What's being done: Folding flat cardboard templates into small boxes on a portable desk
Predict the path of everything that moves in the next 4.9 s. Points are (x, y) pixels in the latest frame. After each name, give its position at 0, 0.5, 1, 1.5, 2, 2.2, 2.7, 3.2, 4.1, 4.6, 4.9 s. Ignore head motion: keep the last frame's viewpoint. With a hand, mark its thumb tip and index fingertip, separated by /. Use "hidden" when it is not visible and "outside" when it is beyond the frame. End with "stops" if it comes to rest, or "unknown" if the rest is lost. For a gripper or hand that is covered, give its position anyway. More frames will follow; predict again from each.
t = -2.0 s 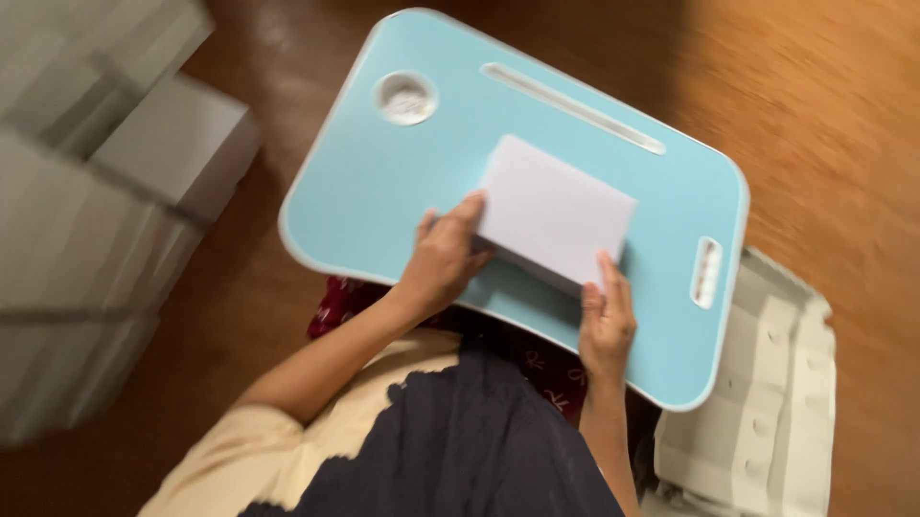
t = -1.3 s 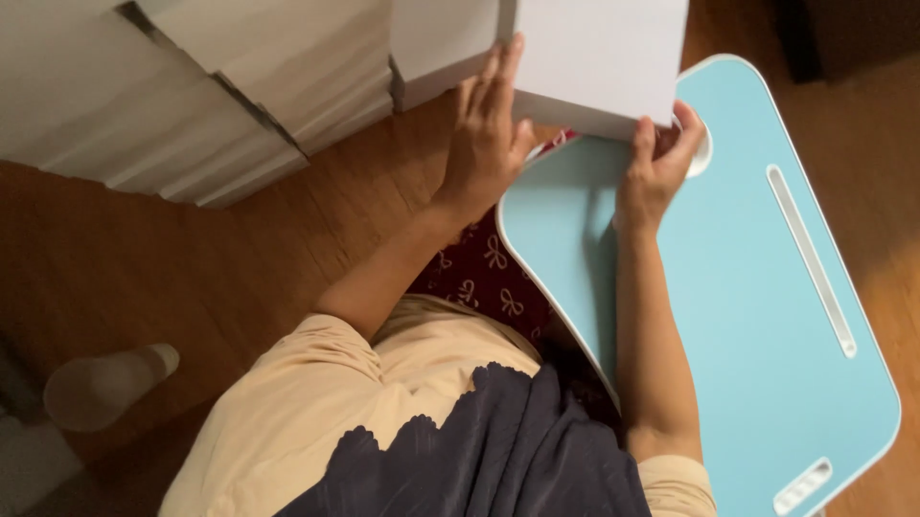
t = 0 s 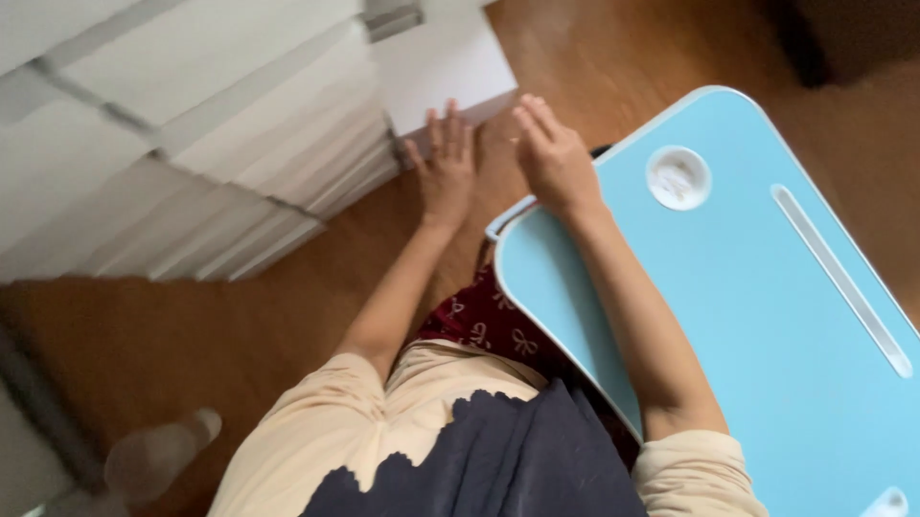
flat cardboard box template: outside outside outside outside outside outside outside (807, 442) (796, 404) (808, 416) (802, 398)
left hand: (456, 157)/(474, 125) (683, 218)/(727, 186) (820, 371)/(854, 344) outside outside outside outside (766, 299)/(801, 243) (610, 405)/(647, 454) (654, 509)/(669, 483) (629, 514)/(691, 490)
right hand: (522, 140)/(518, 107) (731, 231)/(770, 200) (820, 355)/(857, 337) outside outside outside outside outside outside outside outside

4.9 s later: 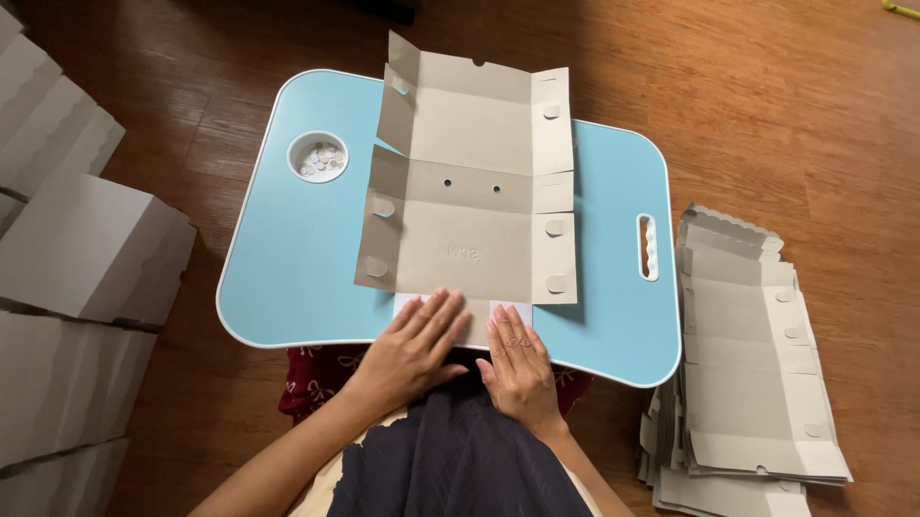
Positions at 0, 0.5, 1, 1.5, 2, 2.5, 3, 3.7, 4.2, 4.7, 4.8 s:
flat cardboard box template: (471, 197) (472, 197) (469, 199) (471, 200) (477, 187) (473, 181) (470, 181) (466, 208) (474, 199) (468, 251) (468, 261)
left hand: (465, 370)/(467, 312) (468, 378)/(494, 325) (472, 370)/(489, 316) (402, 310)/(441, 279) (410, 358)/(425, 307) (401, 309)/(414, 291) (419, 355)/(421, 288) (402, 304)/(414, 288) (418, 327)/(438, 288) (382, 358)/(412, 335) (380, 354)/(404, 342)
right hand: (480, 356)/(487, 323) (553, 281)/(582, 247) (530, 285)/(543, 247) (481, 340)/(475, 320) (527, 374)/(518, 312) (528, 351)/(523, 297) (531, 353)/(526, 290) (555, 299)/(542, 299) (528, 313)/(519, 288) (556, 369)/(527, 354) (567, 373)/(542, 358)

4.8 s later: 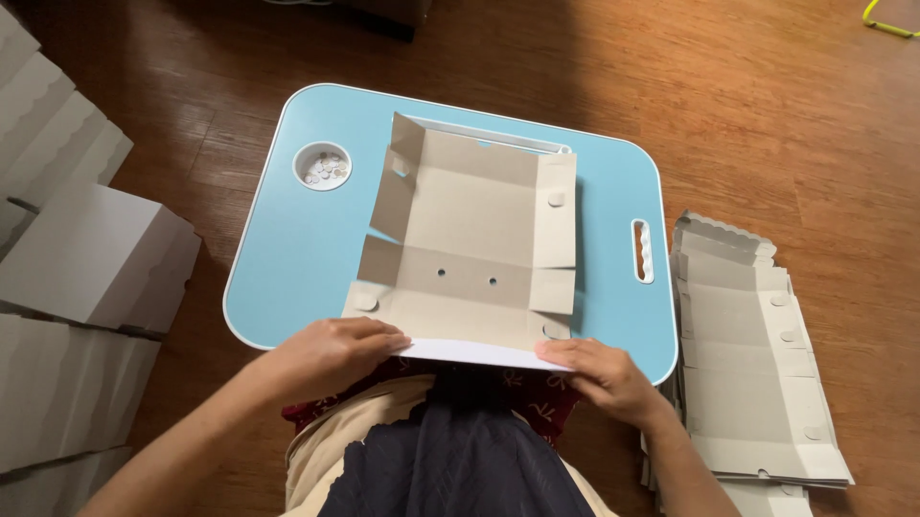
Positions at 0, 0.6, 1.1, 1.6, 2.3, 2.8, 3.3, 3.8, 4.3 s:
flat cardboard box template: (467, 258) (491, 246) (484, 249) (487, 249) (499, 220) (494, 212) (497, 220) (492, 222) (490, 223)
left hand: (383, 353)/(406, 341) (400, 247)/(387, 192) (470, 292)/(488, 257) (478, 304)/(486, 271) (461, 281)/(460, 233) (465, 223)/(468, 205) (464, 182)/(486, 159) (416, 163)/(424, 161) (481, 207)/(486, 169)
right hand: (566, 370)/(541, 355) (569, 257)/(578, 242) (558, 266)/(569, 245) (439, 296)/(441, 252) (501, 182)/(518, 153) (500, 159)/(518, 123) (521, 175)/(521, 182) (495, 190)/(482, 173) (490, 190)/(485, 177)

